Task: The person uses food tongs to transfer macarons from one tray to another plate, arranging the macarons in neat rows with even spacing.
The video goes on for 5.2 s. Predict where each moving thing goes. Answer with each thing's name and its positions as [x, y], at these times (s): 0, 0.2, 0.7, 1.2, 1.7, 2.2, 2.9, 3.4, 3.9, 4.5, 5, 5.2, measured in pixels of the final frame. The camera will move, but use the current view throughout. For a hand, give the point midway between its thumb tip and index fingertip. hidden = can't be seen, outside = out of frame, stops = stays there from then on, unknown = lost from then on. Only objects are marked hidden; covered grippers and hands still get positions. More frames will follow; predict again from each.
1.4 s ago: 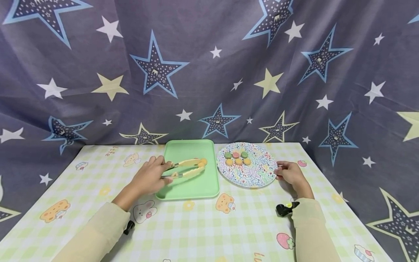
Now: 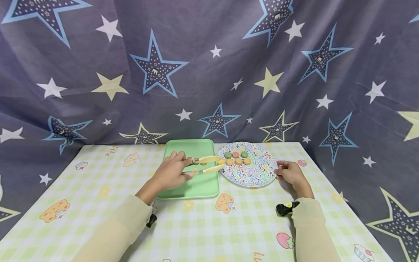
yellow-tipped food tongs: [202, 165] [205, 166] [210, 169] [211, 169] [212, 169] [208, 165] [192, 164] [182, 163] [177, 164] stops
yellow macaron: [221, 162] [225, 163] [230, 167] [231, 168] stops
left hand: [188, 167] [192, 168] [198, 170] [200, 169] [201, 168] [195, 166] [180, 165] [168, 164] [164, 165] stops

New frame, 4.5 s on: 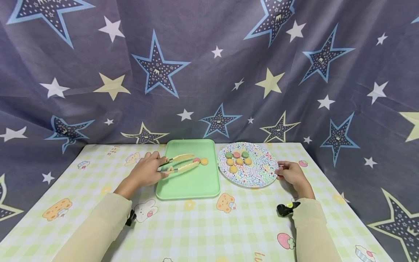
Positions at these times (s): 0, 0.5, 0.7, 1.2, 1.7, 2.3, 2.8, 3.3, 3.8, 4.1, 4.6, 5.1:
yellow-tipped food tongs: [177, 165] [178, 165] [178, 164] [178, 163] [177, 158] [186, 154] [199, 154] [214, 157] [222, 161] [224, 164] [225, 167] [224, 168]
pink macaron: [196, 160] [196, 160] [196, 159] [195, 158] [196, 154] [206, 149] [220, 150] [234, 153] [243, 159] [244, 163] [244, 166] [243, 167]
left hand: [164, 165] [165, 165] [166, 165] [165, 164] [165, 159] [175, 155] [187, 155] [201, 156] [210, 162] [212, 165] [214, 167] [214, 168]

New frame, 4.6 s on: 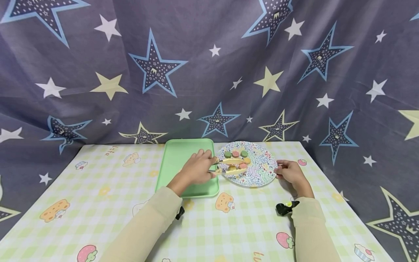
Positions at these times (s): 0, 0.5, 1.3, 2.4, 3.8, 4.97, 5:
yellow-tipped food tongs: [223, 167] [222, 168] [220, 166] [199, 160] [182, 164] [186, 159] [187, 158]
yellow macaron: [203, 161] [203, 161] [203, 161] [203, 161] [203, 160] [206, 154] [206, 154]
left hand: [212, 167] [212, 168] [210, 164] [190, 161] [173, 165] [176, 159] [176, 159]

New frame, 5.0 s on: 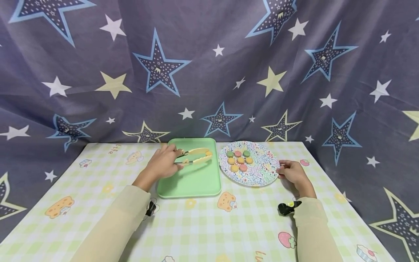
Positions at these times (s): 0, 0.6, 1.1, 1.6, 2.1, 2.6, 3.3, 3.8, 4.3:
yellow-tipped food tongs: [189, 157] [202, 152] [216, 153] [228, 157] [235, 163] [235, 167] [234, 168] [234, 165] [223, 157]
yellow macaron: [209, 153] [222, 148] [236, 151] [248, 155] [255, 162] [253, 165] stops
left hand: [179, 158] [192, 152] [205, 154] [216, 158] [222, 163] [223, 166] [223, 166] [222, 165] [212, 157]

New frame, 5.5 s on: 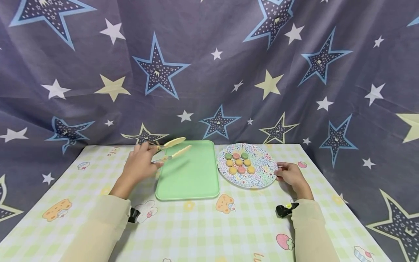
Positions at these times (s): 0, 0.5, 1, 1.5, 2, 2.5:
yellow-tipped food tongs: [166, 152] [143, 153] [139, 157] stops
left hand: [157, 154] [136, 157] [132, 162] [130, 162] [133, 164] unknown

